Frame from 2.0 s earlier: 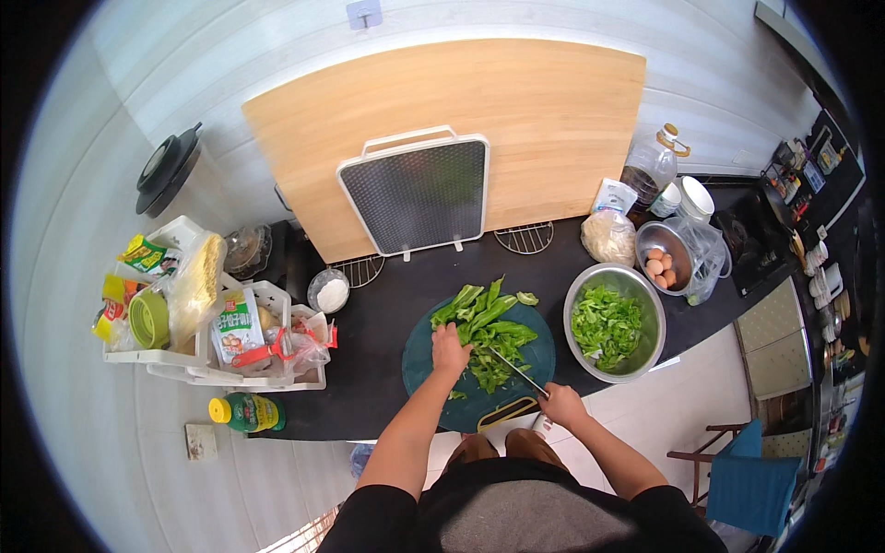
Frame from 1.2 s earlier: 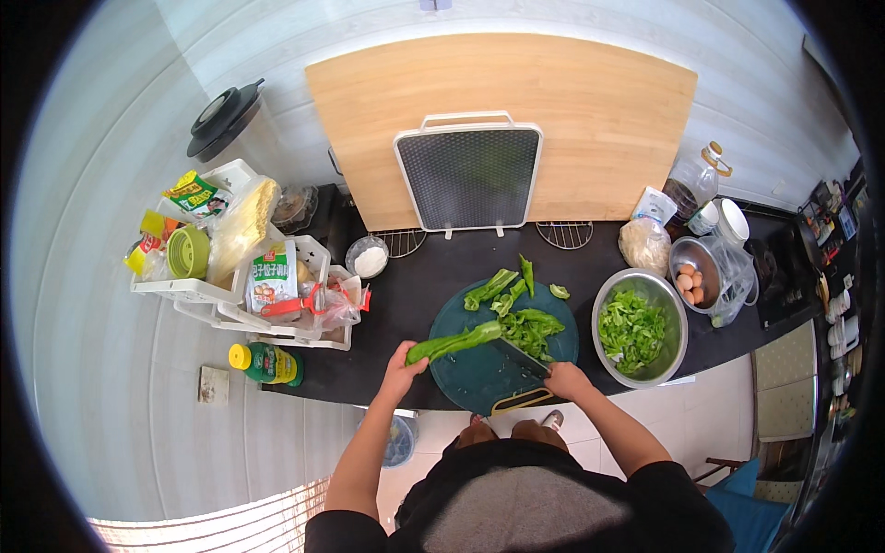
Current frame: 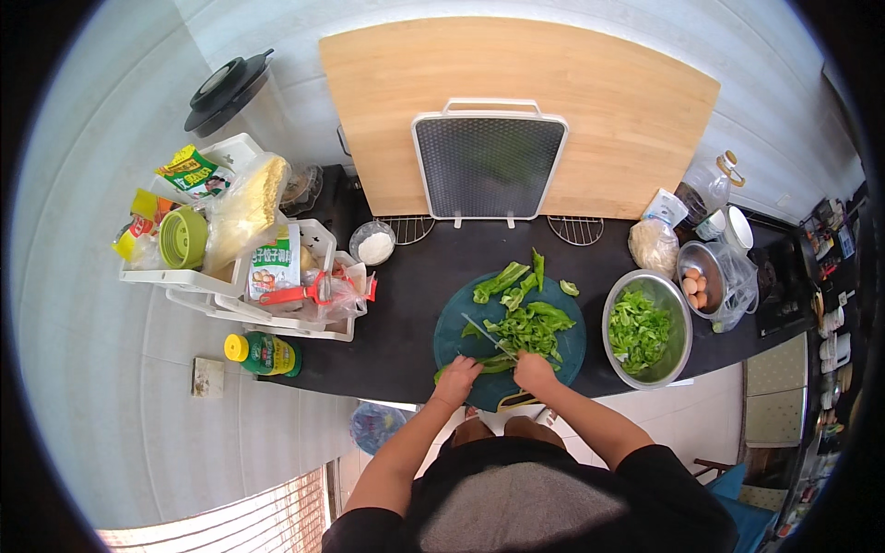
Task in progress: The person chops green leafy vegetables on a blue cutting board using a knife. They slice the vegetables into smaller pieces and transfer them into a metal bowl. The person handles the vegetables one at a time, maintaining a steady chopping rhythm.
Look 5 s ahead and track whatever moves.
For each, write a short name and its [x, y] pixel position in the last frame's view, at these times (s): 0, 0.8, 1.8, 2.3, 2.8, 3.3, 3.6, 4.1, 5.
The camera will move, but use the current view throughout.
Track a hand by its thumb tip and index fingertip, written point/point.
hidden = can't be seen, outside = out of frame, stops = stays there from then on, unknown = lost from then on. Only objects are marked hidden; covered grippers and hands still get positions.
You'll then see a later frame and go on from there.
kitchen knife: [489, 337] [491, 343] [501, 336] [482, 357] [498, 344] [489, 364] [465, 353] [480, 364] [476, 363]
left hand: [472, 376]/[480, 366] [477, 379]/[481, 372] [484, 376]/[485, 373] [488, 378]/[487, 376] [480, 381]/[477, 370] [473, 387]/[473, 386] [473, 388]/[473, 387] [474, 386]/[474, 385] [471, 383]/[469, 380]
right hand: [520, 367]/[525, 364] [518, 372]/[521, 372] [524, 369]/[530, 369] [518, 381]/[521, 378] [523, 372]/[529, 372] [523, 387]/[527, 385] [504, 374]/[507, 370] [515, 386]/[520, 383] [512, 388]/[515, 386]

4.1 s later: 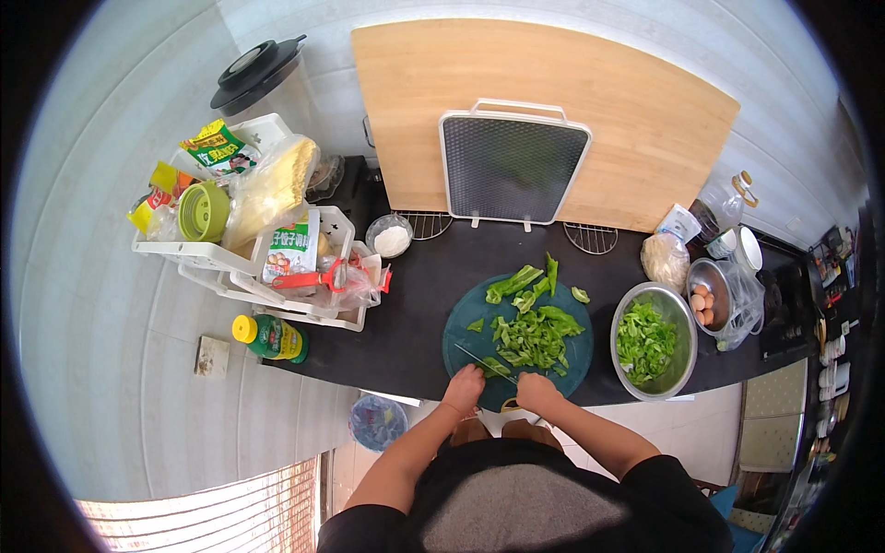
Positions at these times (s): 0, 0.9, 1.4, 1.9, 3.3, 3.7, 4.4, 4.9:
kitchen knife: [487, 365] [482, 363] [469, 358] [479, 350] [487, 359] [470, 347] [484, 362] [492, 342]
right hand: [520, 389]/[524, 386] [517, 390]/[519, 389] [503, 385]/[506, 385] [512, 379]/[515, 378] [516, 385]/[521, 384] [503, 376]/[508, 375] [511, 384]/[518, 386] [514, 374]/[522, 375]

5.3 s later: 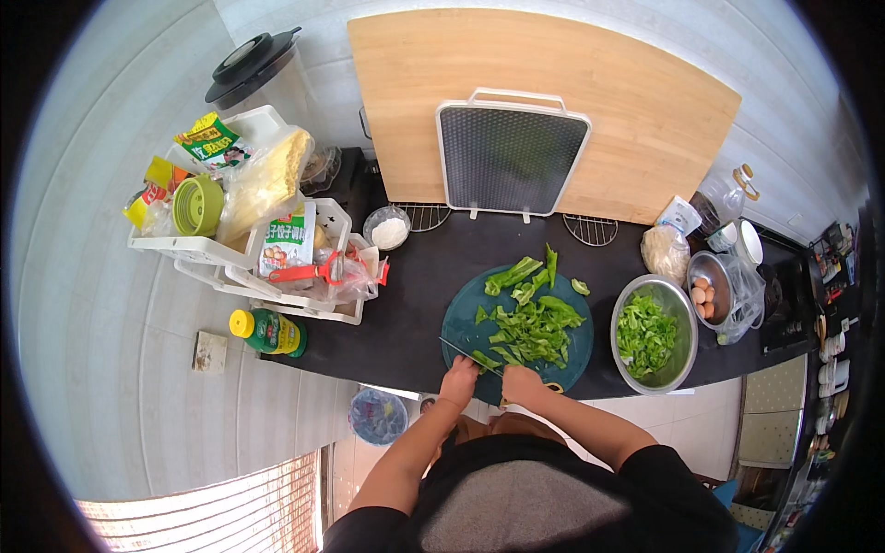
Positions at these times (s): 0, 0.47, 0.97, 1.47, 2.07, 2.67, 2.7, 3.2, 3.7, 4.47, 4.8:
kitchen knife: [472, 358] [476, 357] [487, 334] [468, 355] [474, 355] [511, 331] [515, 330] [559, 345] [516, 375] [518, 341] [502, 353]
green pepper strip: [512, 275] [512, 275] [512, 275] [512, 275] [512, 275] [512, 275] [512, 275] [517, 272] [487, 278] [493, 361] [493, 361]
left hand: [472, 374]/[477, 370] [473, 372]/[479, 367] [473, 370]/[475, 366] [472, 367]/[475, 365] [469, 366]/[472, 365] [475, 346]/[478, 340] [475, 344]/[478, 337] [501, 295]/[494, 274] [470, 290]/[472, 286] [466, 376]/[470, 363] [472, 376]/[474, 363]
right hand: [507, 384]/[511, 383] [507, 383]/[510, 380] [509, 366]/[517, 367] [503, 384]/[505, 383] [505, 387]/[509, 386] [528, 365]/[535, 367] [531, 366]/[538, 367] [565, 379]/[571, 385] [536, 391]/[542, 392] [541, 370]/[549, 370] [534, 375]/[540, 375]

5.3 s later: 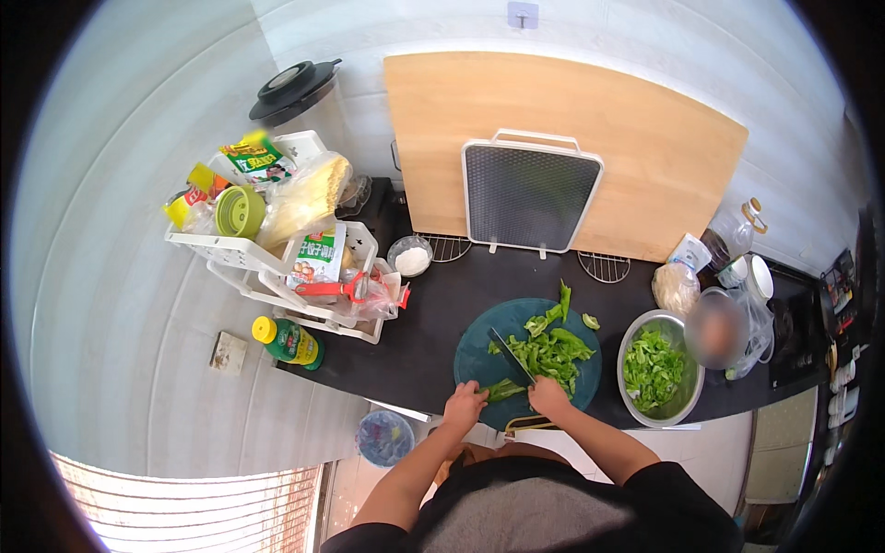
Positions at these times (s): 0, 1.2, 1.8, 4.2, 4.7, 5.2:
kitchen knife: [513, 357] [508, 384] [501, 379] [480, 377] [495, 378] [490, 357]
right hand: [529, 387]/[534, 390] [534, 412]/[539, 411] [527, 406]/[533, 406] [514, 400]/[518, 398] [526, 404]/[532, 405] [509, 388]/[513, 387]

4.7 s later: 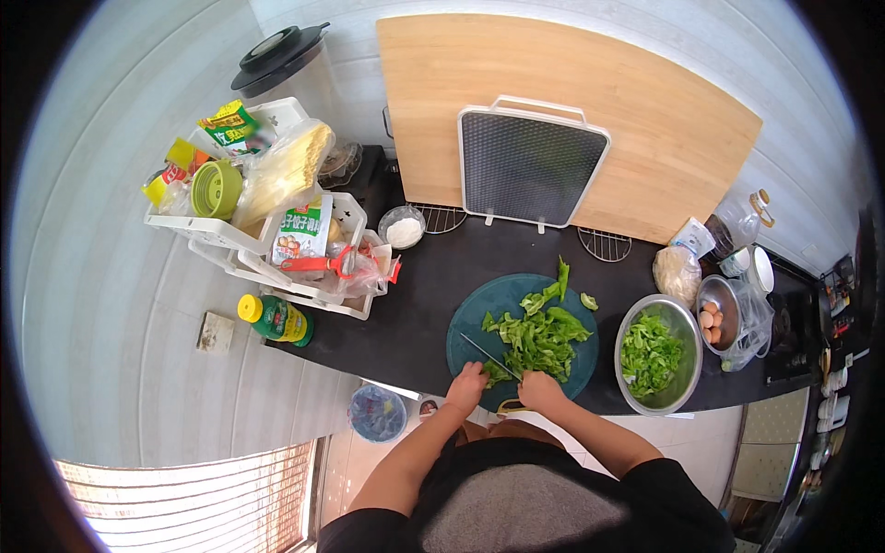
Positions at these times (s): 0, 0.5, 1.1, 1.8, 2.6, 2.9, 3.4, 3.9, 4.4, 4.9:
kitchen knife: [489, 357] [484, 334] [489, 364] [503, 322] [485, 356] [497, 350] [498, 364] [503, 359] [488, 368] [492, 370]
right hand: [521, 385]/[526, 385] [503, 367]/[507, 365] [518, 396]/[523, 395] [523, 357]/[529, 357] [513, 385]/[518, 386] [524, 376]/[531, 376] [527, 390]/[531, 387] [530, 385]/[538, 384] [522, 396]/[524, 393] [525, 398]/[527, 391]

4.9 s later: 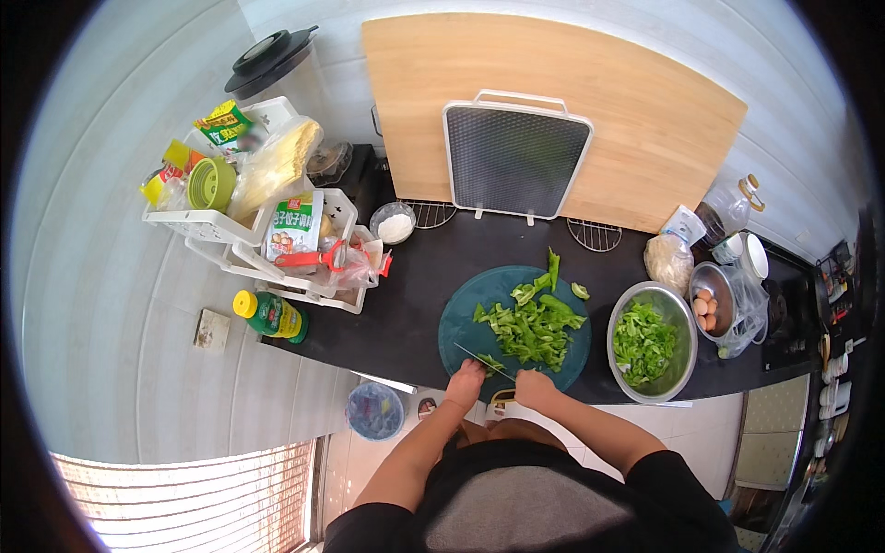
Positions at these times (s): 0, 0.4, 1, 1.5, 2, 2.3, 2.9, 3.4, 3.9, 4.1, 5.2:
kitchen knife: [485, 362] [497, 339] [480, 360] [484, 338] [476, 362] [463, 357] [473, 358] [467, 367] [501, 333] [537, 326] [505, 342]
curved green pepper piece: [530, 288] [530, 288] [530, 288] [530, 288] [530, 288] [530, 288] [530, 288] [530, 288] [530, 288] [530, 288] [445, 316]
left hand: [478, 379]/[484, 372] [477, 379]/[485, 370] [474, 378]/[479, 375] [475, 374]/[475, 371] [474, 373]/[475, 373] [475, 375]/[477, 374] [473, 375]/[470, 372] [469, 373]/[469, 373] [485, 365]/[484, 364] [499, 324]/[497, 315] [435, 329]/[433, 320]
right hand: [519, 389]/[521, 383] [522, 370]/[527, 368] [511, 384]/[516, 384] [506, 368]/[513, 369] [511, 384]/[515, 384] [497, 384]/[501, 382] [504, 384]/[511, 383] [501, 391]/[505, 384] [520, 365]/[527, 366] [548, 363]/[554, 366] [530, 369]/[535, 368]

